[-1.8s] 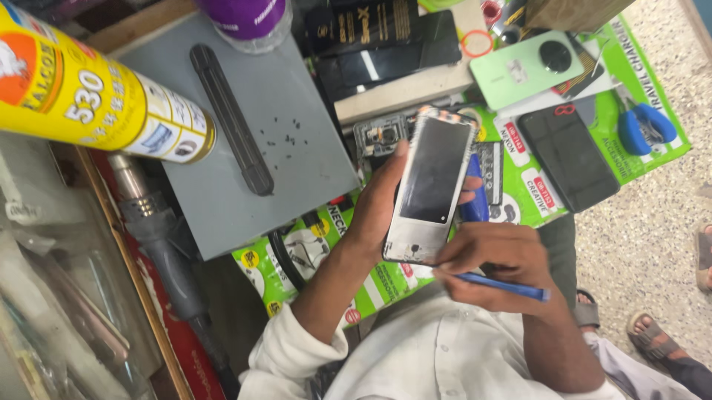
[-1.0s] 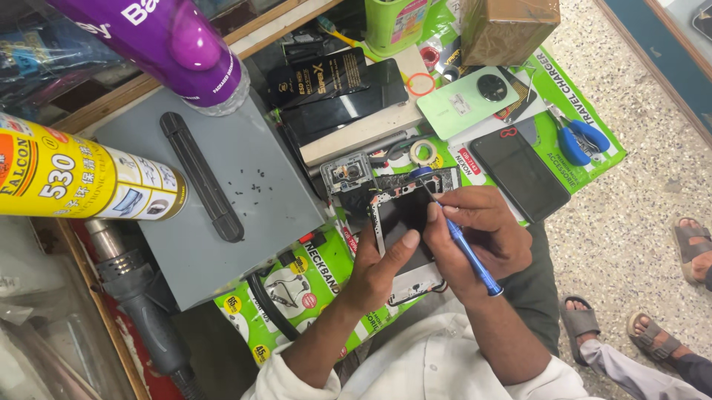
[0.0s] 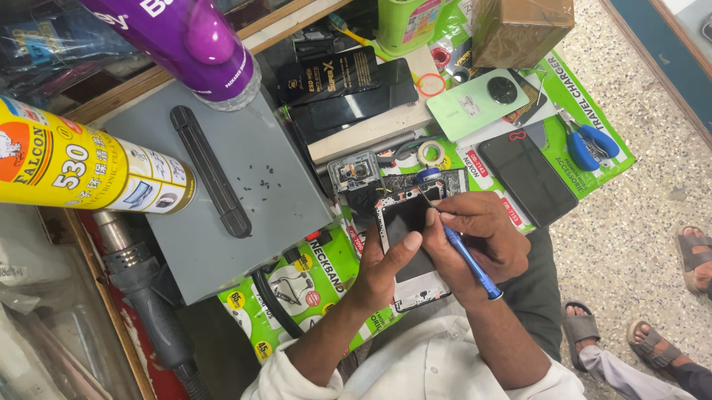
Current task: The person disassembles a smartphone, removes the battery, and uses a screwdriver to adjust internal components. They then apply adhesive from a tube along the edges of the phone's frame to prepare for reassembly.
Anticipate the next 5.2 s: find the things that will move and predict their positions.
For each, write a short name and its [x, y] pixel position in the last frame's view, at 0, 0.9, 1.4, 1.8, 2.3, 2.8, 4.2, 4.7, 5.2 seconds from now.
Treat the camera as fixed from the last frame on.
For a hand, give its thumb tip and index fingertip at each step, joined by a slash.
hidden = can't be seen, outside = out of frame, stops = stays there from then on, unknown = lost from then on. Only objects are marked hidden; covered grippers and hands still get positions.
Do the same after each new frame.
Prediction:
opened smartphone chassis: [413, 244] [409, 240] [407, 223] [394, 214] [347, 231] [340, 233] [335, 247] [355, 283] [368, 280]
thin blue screwdriver: [467, 256] [465, 257] [461, 252] [457, 264] [451, 273] [458, 275] [485, 261] [490, 258] [503, 244]
left hand: [411, 240]/[413, 203] [420, 235]/[420, 203] [414, 223]/[415, 202] [395, 213]/[409, 184] [320, 230]/[330, 190] [292, 232]/[329, 192] [321, 273]/[286, 211] [363, 306]/[308, 257] [376, 307]/[336, 253]
right hand: [427, 211]/[446, 216] [436, 205]/[456, 217] [435, 202]/[454, 214] [423, 220]/[444, 226] [416, 234]/[437, 241] [425, 235]/[445, 240] [457, 236]/[450, 232] [446, 256]/[468, 250] [506, 213]/[476, 239]

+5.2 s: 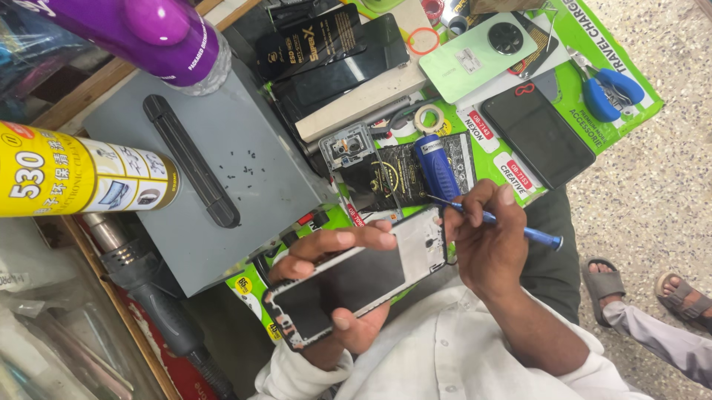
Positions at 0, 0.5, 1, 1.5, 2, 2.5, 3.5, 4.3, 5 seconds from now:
opened smartphone chassis: [356, 276] [359, 252] [385, 229] [395, 228] [388, 229] [388, 228] [392, 220] [364, 221] [367, 221]
thin blue screwdriver: [506, 226] [493, 226] [502, 159] [480, 139] [481, 148] [483, 157] stops
mint green phone back cover with grey inside: [477, 57] [477, 57] [477, 57] [477, 57] [474, 69] [548, 86] [526, 80] stops
left hand: [357, 310]/[313, 254] [312, 281]/[331, 202] [361, 204]/[400, 175] [373, 181]/[415, 178] [364, 186]/[405, 177] [367, 186]/[404, 175] [354, 179]/[406, 165] [284, 226]/[372, 170] [276, 234]/[358, 172]
right hand: [509, 191]/[477, 221] [464, 214]/[462, 200] [485, 180]/[509, 188] [490, 146]/[486, 132] [461, 109]/[456, 90] [574, 105]/[579, 97] [567, 153]/[554, 133] [452, 248]/[445, 227] [448, 236]/[445, 224]

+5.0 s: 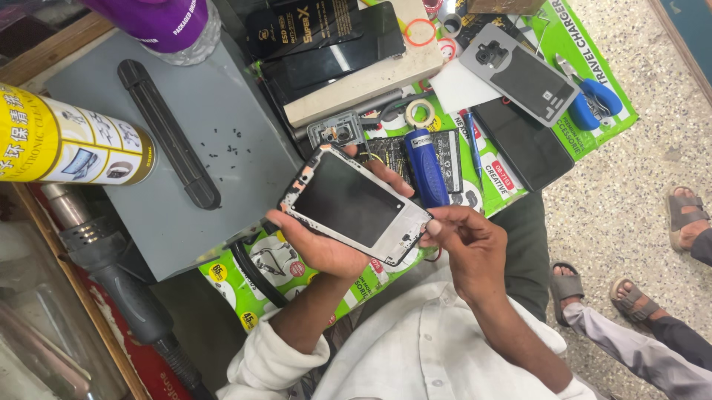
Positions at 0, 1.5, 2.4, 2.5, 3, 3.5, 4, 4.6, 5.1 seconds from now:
opened smartphone chassis: [356, 206] [394, 214] [413, 230] [413, 230] [423, 247] [428, 250] [426, 248] [430, 217] [415, 235]
left hand: [262, 213]/[352, 152] [331, 164]/[424, 192] [360, 176]/[421, 170] [360, 176]/[420, 170] [386, 180]/[441, 189] [400, 177]/[456, 205] [393, 174]/[464, 205] [436, 242]/[452, 163] [379, 201]/[475, 196]
right hand: [434, 225]/[431, 214] [440, 237]/[447, 215] [503, 205]/[509, 201] [499, 208]/[505, 205] [485, 225]/[493, 173] [466, 217]/[488, 176] [462, 217]/[476, 186] [466, 228]/[495, 210] [477, 212]/[528, 193]

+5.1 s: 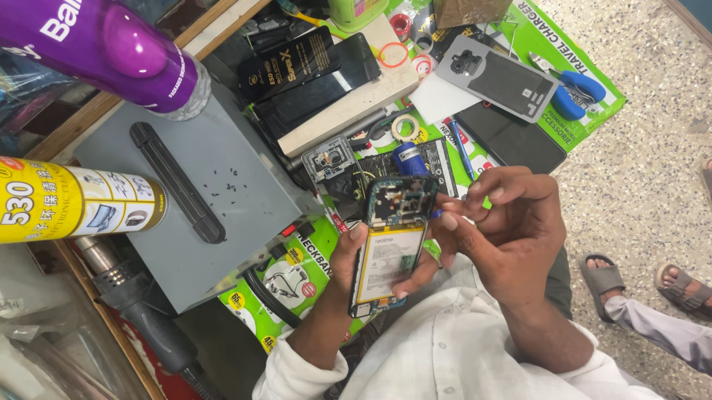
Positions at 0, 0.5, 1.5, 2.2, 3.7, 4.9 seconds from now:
opened smartphone chassis: [393, 247] [400, 261] [401, 266] [404, 265] [409, 266] [401, 255]
left hand: [351, 220]/[450, 203] [369, 237]/[453, 240] [383, 244]/[460, 246] [388, 239]/[462, 233] [407, 246]/[460, 223] [370, 214]/[452, 238]
right hand: [453, 218]/[497, 195] [439, 215]/[446, 198] [444, 225]/[446, 211] [443, 222]/[446, 208] [456, 222]/[457, 201] [446, 212]/[448, 193]

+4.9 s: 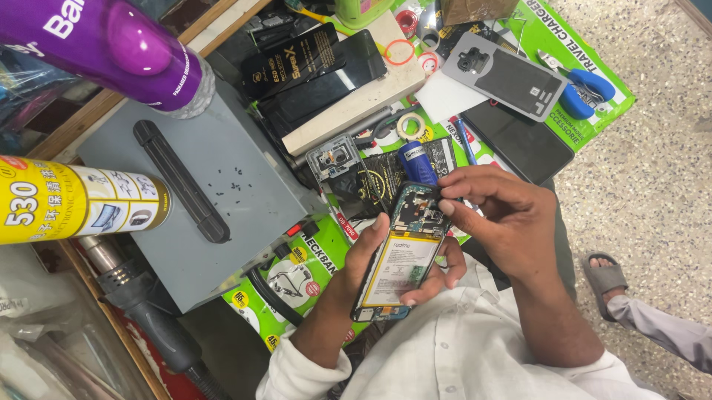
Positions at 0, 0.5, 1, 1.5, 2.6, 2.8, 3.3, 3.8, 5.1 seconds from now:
opened smartphone chassis: [403, 253] [400, 257] [400, 262] [402, 267] [414, 265] [429, 237] [412, 209] [414, 209] [418, 210]
left hand: [371, 212]/[454, 236] [372, 218]/[453, 239] [378, 230]/[455, 238] [380, 248]/[459, 237] [402, 253]/[464, 235] [427, 276]/[442, 195] [437, 217]/[393, 155] [439, 221]/[394, 157] [441, 221]/[402, 162]
right hand: [447, 210]/[450, 191] [444, 216]/[447, 197] [448, 219]/[451, 208] [450, 228]/[456, 215] [457, 222]/[492, 200] [462, 215]/[477, 196] [459, 173]/[430, 170] [453, 174]/[434, 174] [456, 175]/[436, 172]

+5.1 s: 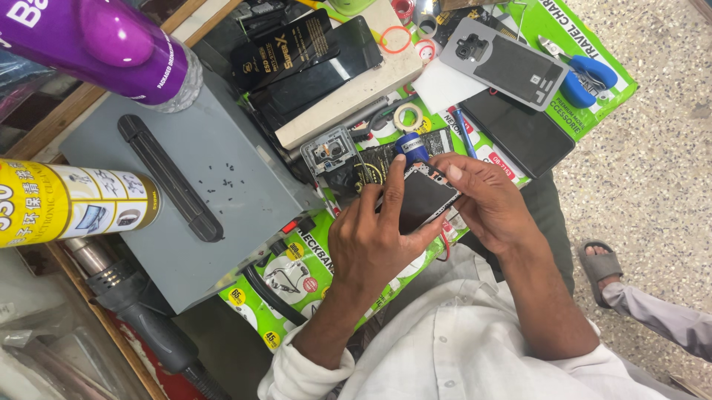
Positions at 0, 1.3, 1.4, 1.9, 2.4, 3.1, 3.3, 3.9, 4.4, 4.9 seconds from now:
opened smartphone chassis: [416, 204] [417, 205] [418, 205] [360, 225] [374, 241] [404, 191] [406, 188] [397, 185] [357, 201] [328, 194]
left hand: [441, 215]/[400, 155] [442, 215]/[401, 155] [442, 216]/[402, 157] [313, 185]/[410, 172] [321, 205]/[435, 190] [404, 190]/[382, 164] [409, 194]/[386, 168] [391, 193]/[369, 153] [354, 200]/[392, 167] [305, 181]/[355, 154]
right hand: [455, 168]/[434, 164] [457, 168]/[436, 175] [457, 168]/[436, 173] [465, 177]/[454, 168] [469, 208]/[454, 176] [428, 227]/[439, 185] [431, 227]/[439, 184] [443, 210]/[423, 189] [450, 205]/[434, 193] [406, 206]/[424, 163]

